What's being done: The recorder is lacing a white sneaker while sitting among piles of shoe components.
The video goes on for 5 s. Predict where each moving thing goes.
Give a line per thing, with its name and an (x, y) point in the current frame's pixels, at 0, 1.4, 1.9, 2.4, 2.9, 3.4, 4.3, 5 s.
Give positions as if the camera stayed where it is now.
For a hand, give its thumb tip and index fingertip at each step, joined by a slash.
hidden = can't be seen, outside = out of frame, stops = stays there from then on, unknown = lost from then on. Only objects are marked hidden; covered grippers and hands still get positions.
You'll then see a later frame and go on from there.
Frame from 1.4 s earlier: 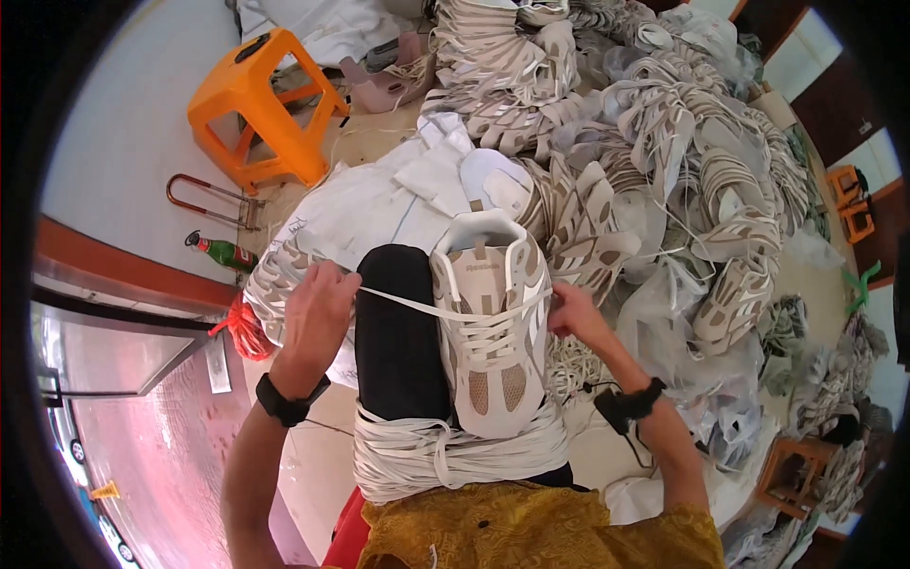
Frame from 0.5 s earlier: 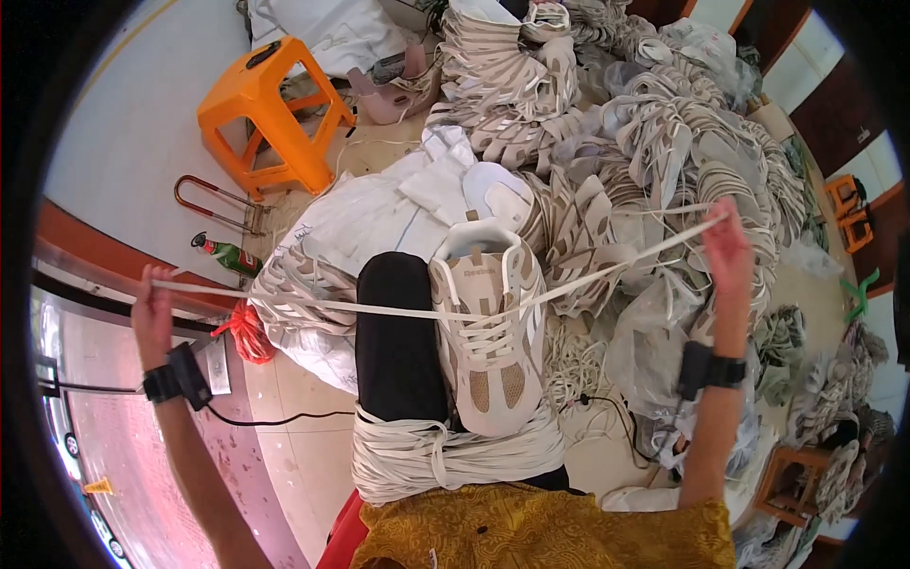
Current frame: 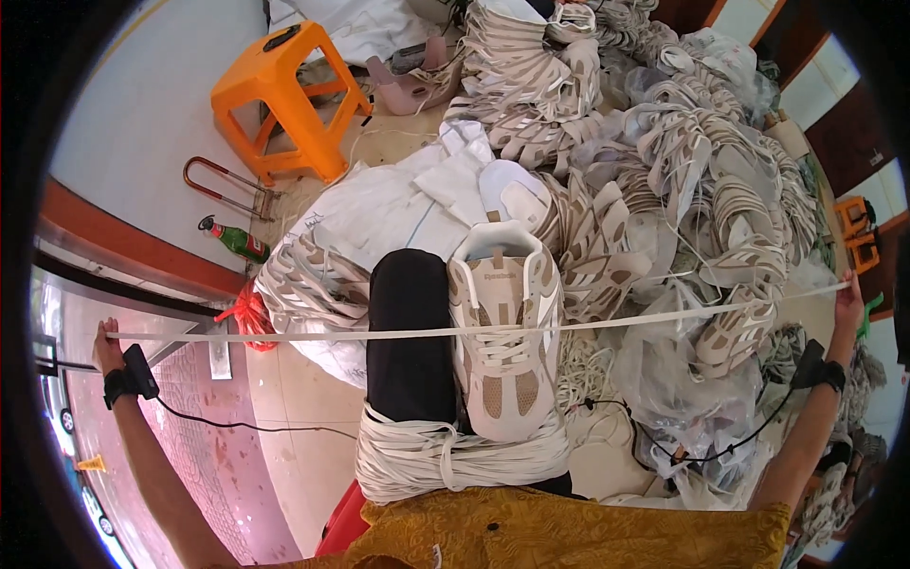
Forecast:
white and beige sneaker upper: (505, 331) (524, 328) (515, 328) (515, 330) (512, 329) (514, 331) (515, 336) (528, 327)
flat white shoelace: (500, 333) (511, 340) (522, 337) (534, 335) (527, 338) (526, 345) (522, 343) (533, 322)
left hand: (114, 279)/(120, 274) (487, 327)/(491, 316) (490, 333)/(486, 321) (517, 332)/(517, 326) (529, 314)/(524, 314) (534, 320)/(529, 316) (523, 319)/(515, 318) (283, 143)/(316, 130)
right hand: (866, 305)/(863, 295) (519, 334)/(514, 332) (568, 318)/(559, 313) (555, 335)/(552, 327) (553, 331)/(559, 328) (540, 330)/(547, 325) (546, 332)/(541, 294) (628, 275)/(618, 283)

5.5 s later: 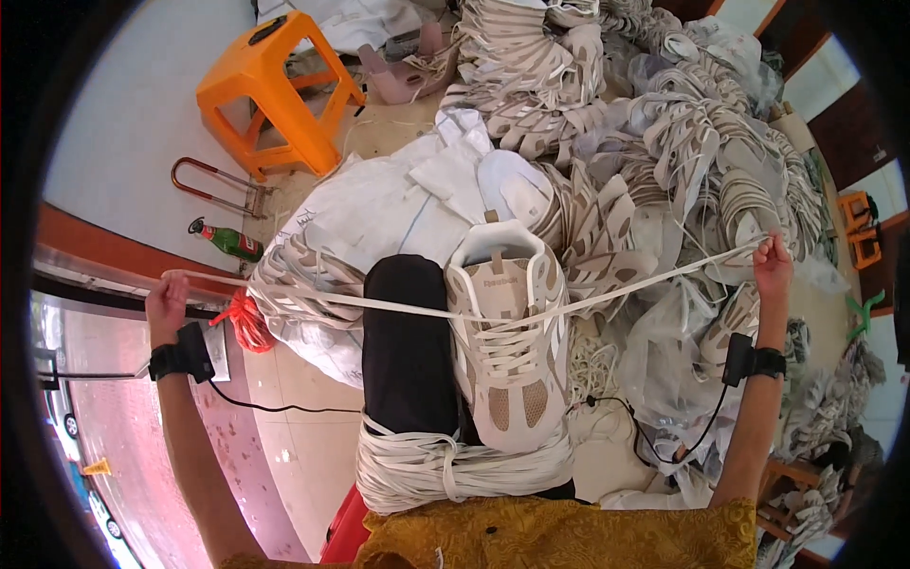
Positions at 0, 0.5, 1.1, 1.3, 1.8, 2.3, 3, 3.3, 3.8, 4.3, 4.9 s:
flat white shoelace: (505, 329) (509, 324) (502, 328) (502, 328) (506, 325) (508, 326) (481, 335) (447, 309) (518, 325) (508, 338) (503, 338)
left hand: (164, 279)/(167, 272) (388, 281)/(393, 254) (431, 319)/(440, 311) (423, 321)/(433, 312) (422, 319)/(432, 307) (449, 301)/(448, 281) (376, 219)/(398, 244) (281, 162)/(307, 187) (175, 218)/(178, 220) (141, 267)/(155, 270) (451, 332)/(472, 344)
right hand: (780, 235)/(771, 229) (725, 242)/(725, 251) (523, 325)/(530, 316) (541, 319)/(548, 317) (552, 314)/(561, 310) (551, 319)/(558, 308) (545, 70)/(546, 45) (454, 318)/(436, 260) (821, 220)/(819, 199) (835, 295)/(833, 284) (519, 317)/(521, 309)

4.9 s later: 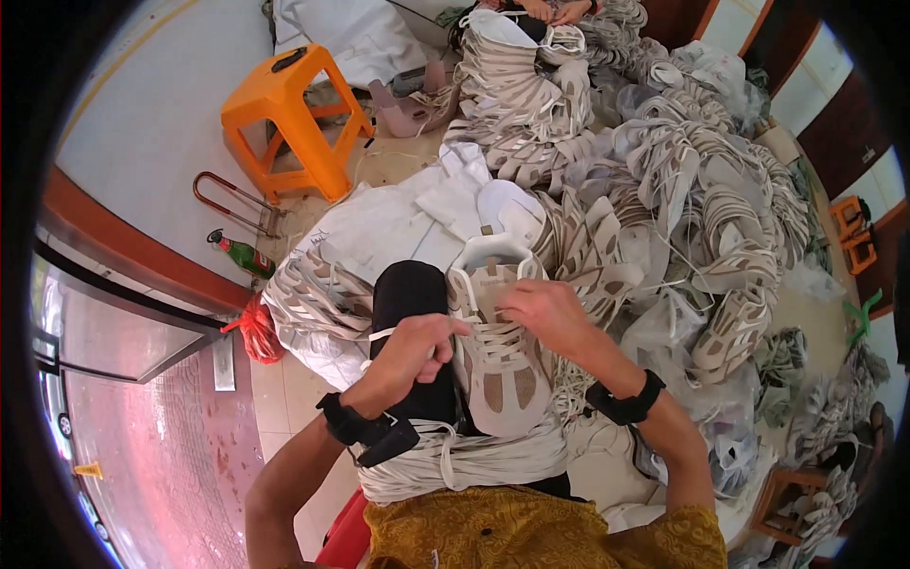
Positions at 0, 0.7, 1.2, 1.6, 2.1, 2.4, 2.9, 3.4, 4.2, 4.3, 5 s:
flat white shoelace: (495, 333) (498, 339) (490, 345) (489, 342) (491, 349) (498, 350) (496, 356) (491, 356) (495, 354) (496, 354) (497, 339)
left hand: (448, 324)/(467, 337) (483, 310)/(495, 299) (463, 318)/(468, 314) (464, 321)/(469, 317) (474, 327)/(479, 318) (483, 322)/(492, 315) (479, 336)/(489, 316) (475, 349)/(489, 327) (473, 356)/(491, 334) (473, 356)/(489, 334) (479, 316)/(480, 309)
right hand: (509, 316)/(510, 309) (520, 321)/(526, 319) (505, 325)/(506, 321) (503, 319)/(506, 316) (504, 325)/(507, 319) (505, 327)/(506, 321) (504, 324)/(506, 316) (497, 318)/(494, 303) (486, 318)/(491, 310) (483, 319)/(481, 305) (535, 310)/(536, 308)

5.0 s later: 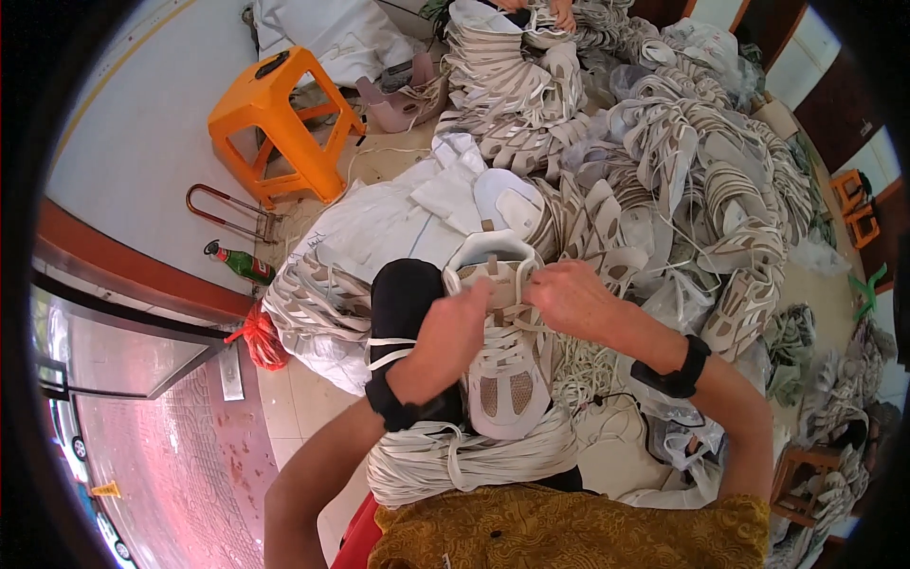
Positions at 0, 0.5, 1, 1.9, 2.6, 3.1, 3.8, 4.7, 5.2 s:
flat white shoelace: (502, 334) (503, 331) (502, 324) (502, 327) (500, 318) (495, 318) (496, 314) (499, 323) (500, 325)
left hand: (481, 312)/(483, 304) (485, 316)/(486, 312) (465, 303)/(466, 295) (472, 312)/(473, 309) (209, 265)/(212, 254) (152, 308)/(150, 303) (434, 363)/(447, 320) (509, 283)/(499, 306) (499, 293)/(498, 288)
right hand: (539, 302)/(540, 299) (533, 305)/(537, 302) (555, 299)/(559, 295) (554, 306)/(560, 305) (668, 215)/(669, 214) (759, 202)/(759, 201) (752, 229)/(753, 235) (774, 238)/(776, 245) (837, 262)/(838, 266)

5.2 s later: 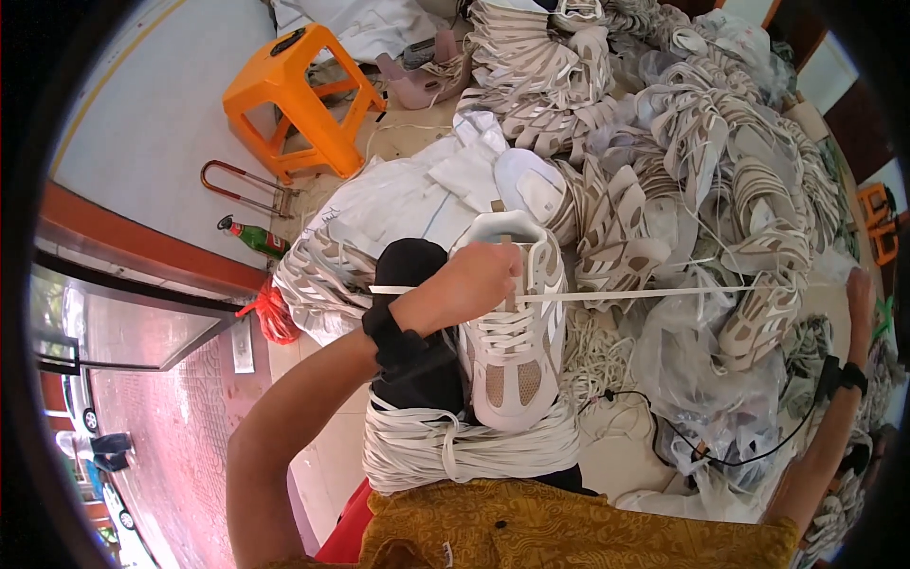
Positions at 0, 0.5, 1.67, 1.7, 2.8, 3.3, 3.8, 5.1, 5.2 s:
flat white shoelace: (509, 313) (508, 326) (504, 317) (503, 316) (531, 327) (516, 324) (521, 321) (512, 326) (510, 325)
left hand: (510, 280)/(509, 275) (482, 315)/(484, 308) (414, 293)/(418, 289) (415, 292)/(419, 288) (510, 305)/(515, 299) (509, 309)/(511, 306) (506, 306)/(508, 299) (495, 303)/(492, 297) (490, 305)/(489, 295)
right hand: (854, 277)/(855, 282) (593, 322)/(575, 275) (546, 308)/(539, 291) (539, 312)/(534, 295) (617, 254)/(592, 228) (553, 294)/(543, 290) (563, 295)/(561, 287) (537, 313)/(520, 293) (540, 311)/(525, 294)

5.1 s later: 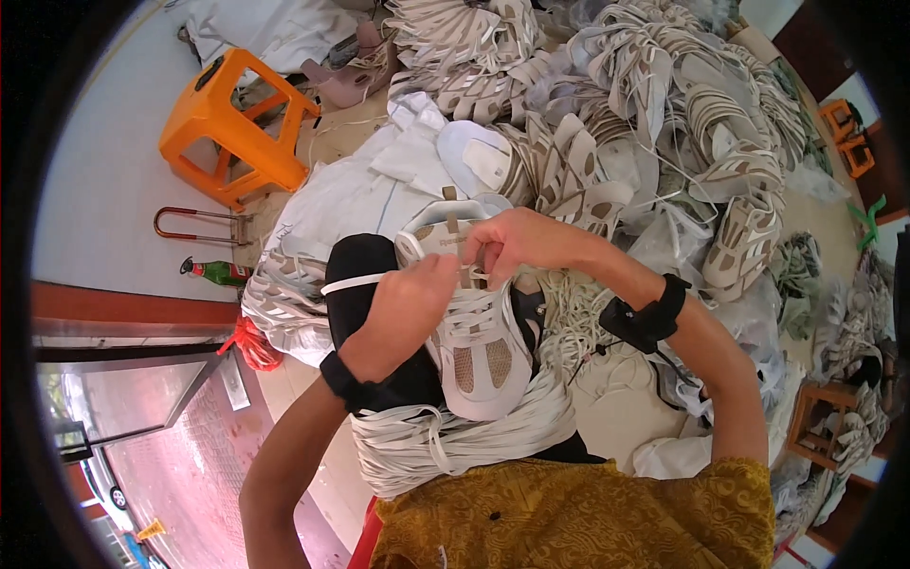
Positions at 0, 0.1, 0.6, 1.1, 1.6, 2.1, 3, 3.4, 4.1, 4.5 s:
flat white shoelace: (471, 302) (468, 302) (466, 303) (469, 302) (470, 304) (455, 285) (461, 279) (468, 277) (465, 284) (464, 284)
left hand: (448, 282)/(443, 277) (441, 285)/(437, 276) (436, 278)/(428, 273) (437, 275)/(436, 266) (434, 273)/(436, 268) (377, 268)/(379, 261) (278, 259)/(280, 240) (146, 338)/(152, 326) (195, 314)/(197, 304) (408, 271)/(407, 268)
right hand: (495, 282)/(473, 266) (497, 280)/(479, 265) (495, 282)/(487, 273) (505, 289)/(497, 282) (499, 278)/(501, 269) (482, 288)/(485, 282) (560, 256)/(559, 255) (660, 220)/(664, 219) (807, 205)/(803, 197) (516, 223)/(502, 209)

